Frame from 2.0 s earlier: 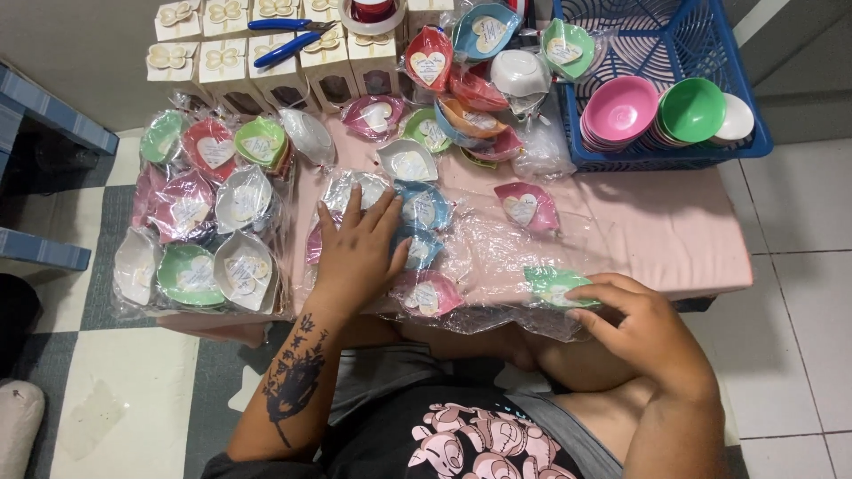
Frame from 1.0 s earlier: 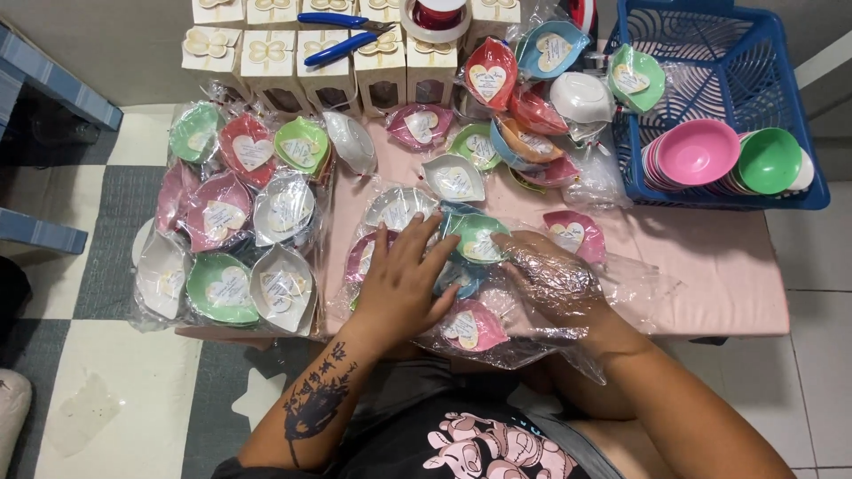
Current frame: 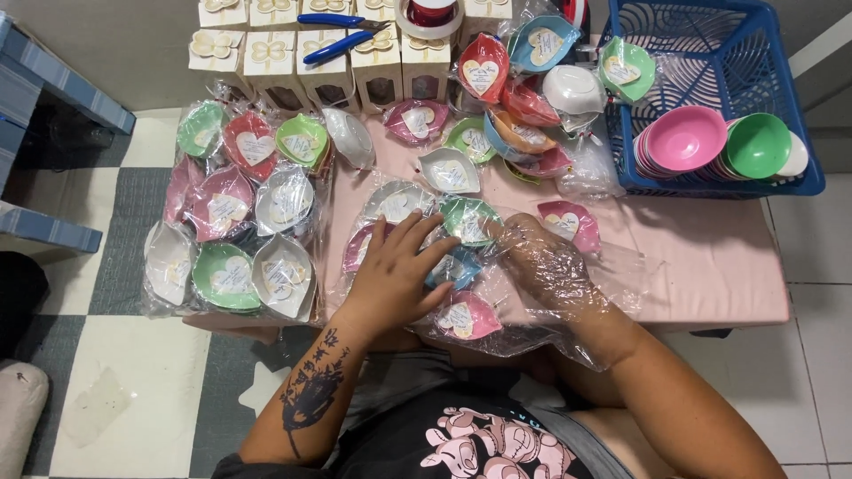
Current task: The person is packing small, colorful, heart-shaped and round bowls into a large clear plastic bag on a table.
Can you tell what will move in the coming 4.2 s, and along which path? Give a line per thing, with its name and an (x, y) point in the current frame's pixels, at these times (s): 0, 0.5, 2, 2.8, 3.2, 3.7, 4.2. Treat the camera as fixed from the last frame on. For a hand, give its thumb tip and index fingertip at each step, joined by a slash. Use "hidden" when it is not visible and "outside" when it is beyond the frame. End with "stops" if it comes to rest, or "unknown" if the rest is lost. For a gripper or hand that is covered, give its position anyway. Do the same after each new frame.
left hand: (448, 287)/(457, 239) (449, 289)/(456, 241) (449, 274)/(450, 227) (469, 240)/(476, 199) (472, 244)/(473, 193) (472, 238)/(472, 200) (468, 230)/(470, 193)
right hand: (502, 257)/(482, 222) (490, 254)/(494, 222) (496, 278)/(487, 261) (484, 289)/(478, 253) (495, 265)/(490, 242) (506, 262)/(484, 238) (680, 240)/(647, 236)

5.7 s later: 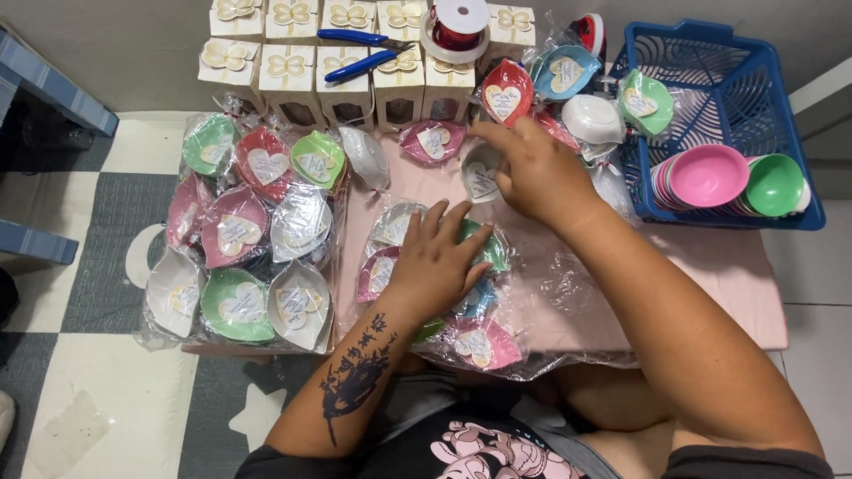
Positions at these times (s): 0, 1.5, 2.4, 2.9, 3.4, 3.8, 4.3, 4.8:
white leaf-shaped bowl: (483, 174) (580, 309) (481, 306) (472, 313) (473, 307) (474, 309) (485, 317) (485, 317)
large clear plastic bag: (503, 289) (511, 312) stops
left hand: (486, 262)/(486, 228) (481, 356)/(469, 293) (471, 339)/(458, 275) (446, 322)/(446, 267) (447, 314)/(446, 267) (460, 310)/(455, 262) (485, 310)/(470, 256) (503, 316)/(496, 260)
right hand: (509, 165)/(478, 130) (623, 317)/(616, 304) (526, 305)/(517, 286) (502, 326)/(496, 299) (509, 319)/(504, 298) (506, 316)/(496, 295) (567, 328)/(559, 301) (571, 328)/(564, 303)

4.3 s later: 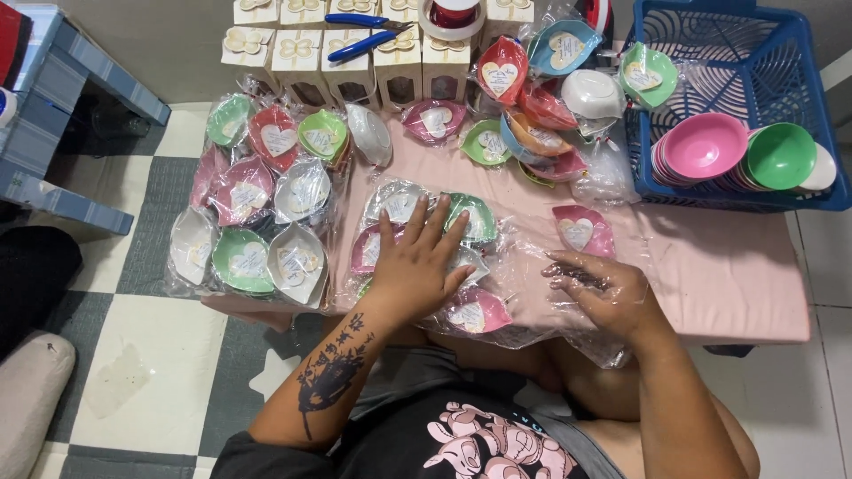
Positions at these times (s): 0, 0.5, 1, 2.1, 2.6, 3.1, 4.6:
white leaf-shaped bowl: (369, 134) (369, 134) (369, 134) (379, 111) (494, 175) (547, 319) (631, 294)
large clear plastic bag: (501, 269) (501, 267) (508, 268) (504, 270) (521, 279) (506, 293) (491, 258)
left hand: (472, 266)/(461, 217) (490, 273)/(486, 219) (488, 265)/(486, 216) (404, 150)/(390, 128) (480, 222)/(498, 203) (553, 392)/(559, 363) (469, 314)/(474, 303)
right hand: (556, 288)/(549, 262) (562, 291)/(558, 268) (567, 292)/(565, 268) (569, 289)/(569, 268) (667, 294)/(656, 280) (523, 381)/(551, 345) (659, 295)/(660, 273)

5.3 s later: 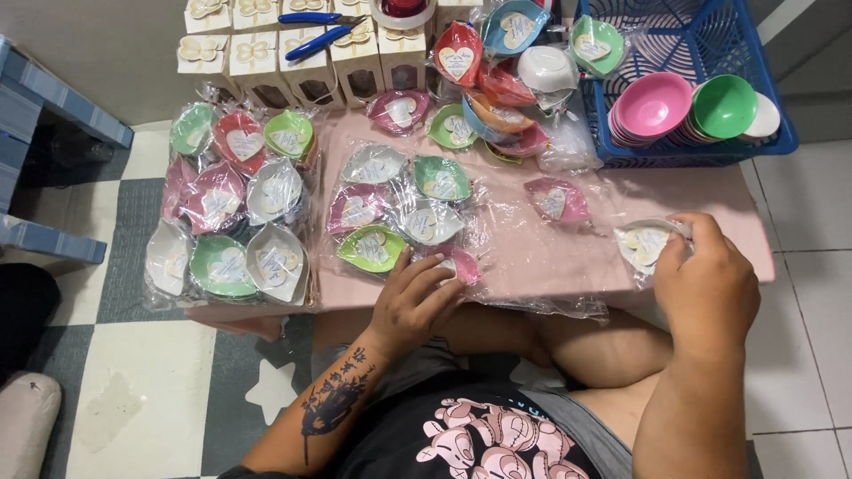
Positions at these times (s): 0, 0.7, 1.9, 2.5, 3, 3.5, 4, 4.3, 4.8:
white leaf-shaped bowl: (650, 247) (531, 246) (524, 222) (494, 250) (484, 255) (475, 265) (463, 268) (456, 265) (452, 271)
left hand: (459, 294)/(459, 281) (458, 290)/(457, 284) (457, 289)/(452, 283) (461, 290)/(456, 276) (474, 245)/(475, 211) (484, 229)/(480, 231) (447, 293)/(428, 225) (452, 297)/(422, 227) (455, 299)/(436, 232)
right hand: (678, 245)/(681, 225) (554, 242)/(545, 229) (554, 211)/(546, 196) (530, 235)/(518, 229) (515, 236)/(507, 237) (504, 251)/(498, 244) (486, 254)/(486, 242) (488, 250)/(488, 243) (484, 276)/(483, 262)

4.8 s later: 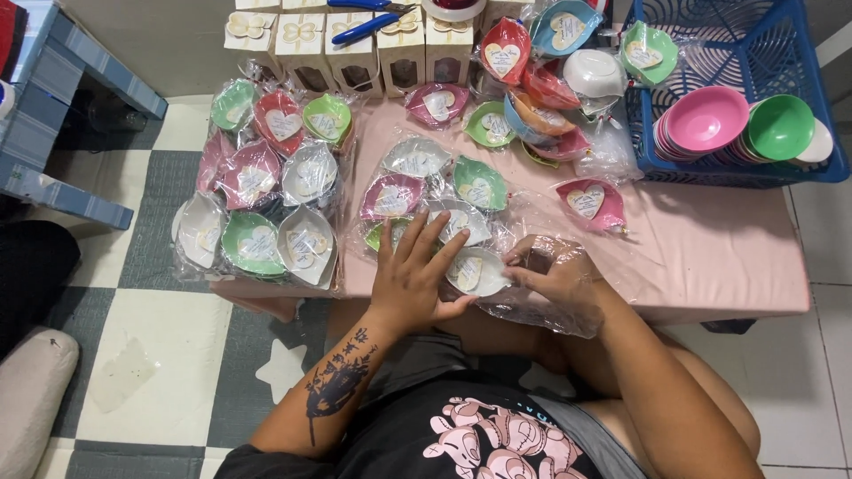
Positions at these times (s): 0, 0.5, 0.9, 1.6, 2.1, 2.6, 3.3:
white leaf-shaped bowl: (477, 271) (474, 274) (472, 281) (466, 273) (468, 271) (476, 276) (496, 276)
left hand: (478, 300)/(466, 231) (481, 316)/(455, 230) (479, 314)/(472, 254) (438, 235)/(440, 198) (476, 232)/(466, 181) (484, 229)/(484, 190) (503, 233)/(490, 188)
right hand: (510, 279)/(509, 266) (504, 297)/(501, 273) (493, 307)/(475, 285) (476, 304)/(451, 291) (477, 304)/(447, 290) (494, 309)/(467, 298) (553, 264)/(546, 260)

